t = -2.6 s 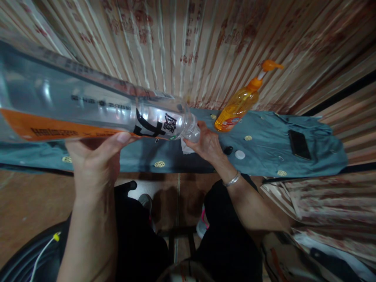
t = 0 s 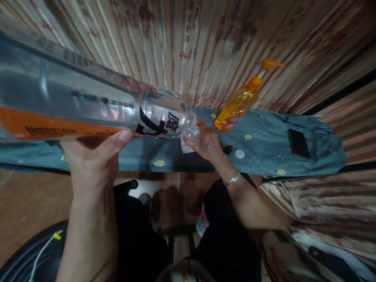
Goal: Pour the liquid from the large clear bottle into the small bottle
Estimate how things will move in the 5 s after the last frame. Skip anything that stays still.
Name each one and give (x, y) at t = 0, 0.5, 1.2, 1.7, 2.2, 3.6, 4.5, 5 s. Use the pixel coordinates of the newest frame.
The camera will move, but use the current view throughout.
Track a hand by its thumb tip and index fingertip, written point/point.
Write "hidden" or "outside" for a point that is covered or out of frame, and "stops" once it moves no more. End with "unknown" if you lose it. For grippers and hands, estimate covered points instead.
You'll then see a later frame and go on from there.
large clear bottle with orange label: (86, 99) (106, 108) (156, 115) (146, 119) (137, 124) stops
small clear bottle with pink label: (193, 134) (194, 134) (197, 129) (197, 130) (198, 129) (195, 135) (173, 133) (174, 131)
white paper tissue: (187, 147) (187, 147) (187, 147) (187, 147) (187, 147) (187, 147) (187, 147) (194, 142)
left hand: (140, 132)/(71, 76) (136, 128)/(120, 124) (140, 126)/(153, 124) (138, 134)/(154, 127) (133, 138)/(152, 129) (200, 144)/(192, 125) (183, 138)/(170, 130) (186, 136)/(172, 129)
right hand: (183, 138)/(192, 124) (184, 137)/(192, 123) (189, 135)/(197, 122) (190, 135)/(198, 123) (191, 134)/(199, 122) (189, 129)/(193, 125) (202, 138)/(199, 136) (196, 141)/(200, 142)

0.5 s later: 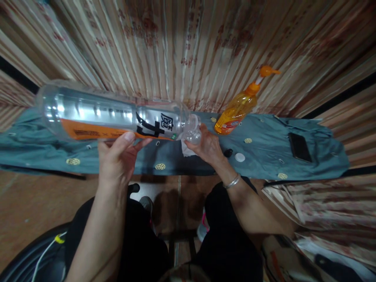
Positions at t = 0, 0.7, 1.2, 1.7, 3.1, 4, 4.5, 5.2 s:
large clear bottle with orange label: (112, 115) (158, 119) (148, 123) (139, 128) stops
small clear bottle with pink label: (194, 137) (197, 133) (197, 133) (198, 132) (195, 139) (174, 136) (175, 135) (191, 136)
white paper tissue: (188, 151) (188, 151) (188, 151) (188, 151) (188, 151) (188, 151) (195, 145) (200, 115)
left hand: (139, 133)/(124, 129) (143, 130)/(155, 128) (140, 138)/(156, 130) (136, 142)/(153, 133) (200, 148)/(192, 129) (183, 142)/(171, 134) (186, 139)/(173, 133) (199, 141)/(189, 132)
right hand: (184, 141)/(193, 127) (190, 139)/(197, 126) (190, 138)/(198, 126) (192, 137)/(199, 126) (189, 132)/(193, 129) (202, 141)/(200, 139) (197, 144)/(201, 145) (197, 126)/(192, 117)

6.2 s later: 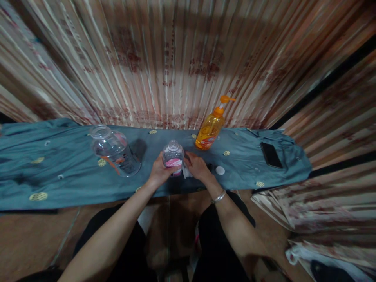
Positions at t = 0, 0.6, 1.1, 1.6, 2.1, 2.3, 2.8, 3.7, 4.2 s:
black bottle cap: (210, 167) (204, 149) (171, 146) (172, 143) (172, 146) (170, 145) (171, 145) (172, 147) hidden
right hand: (186, 158)/(184, 157) (201, 154)/(197, 146) (178, 145)/(175, 145) (171, 147)/(177, 142) (174, 150)/(173, 144) (174, 149)/(176, 148) (171, 150)/(174, 147) (176, 150)/(170, 144) (170, 149)/(173, 143)

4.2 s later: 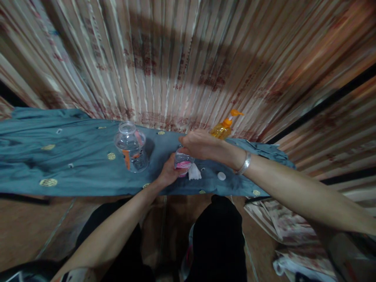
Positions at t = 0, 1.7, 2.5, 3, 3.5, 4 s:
white paper tissue: (194, 172) hidden (194, 157) (196, 148) (195, 155) (195, 154)
left hand: (187, 169)/(182, 156) (187, 171)/(182, 156) (182, 169)/(181, 155) (185, 169)/(180, 153) (180, 171)/(180, 159) (186, 172)/(185, 148)

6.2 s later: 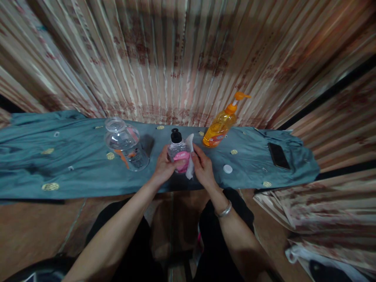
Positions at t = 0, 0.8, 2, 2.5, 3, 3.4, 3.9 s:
small clear bottle with pink label: (179, 153) (169, 149) (174, 147) (207, 146) (214, 147) (217, 145) (217, 143)
white paper tissue: (190, 157) (175, 178) (180, 166) (183, 164) stops
black bottle cap: (179, 138) (155, 126) (167, 126) (210, 131) (222, 134) (224, 131) (226, 127)
right hand: (192, 153)/(189, 144) (184, 154)/(174, 165) (175, 166)/(182, 148) (200, 159)/(204, 148) (207, 159)/(210, 151) (218, 155)/(219, 147) (221, 153)/(228, 142)

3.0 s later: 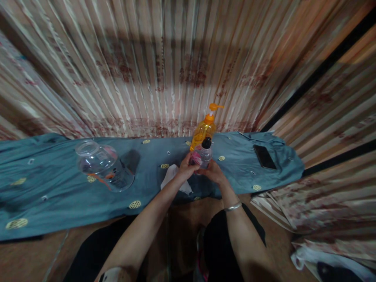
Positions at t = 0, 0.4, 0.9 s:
left hand: (199, 157)/(197, 152) (204, 166)/(197, 149) (200, 168)/(192, 150)
right hand: (196, 169)/(198, 161) (207, 164)/(207, 155) (209, 161)/(215, 150)

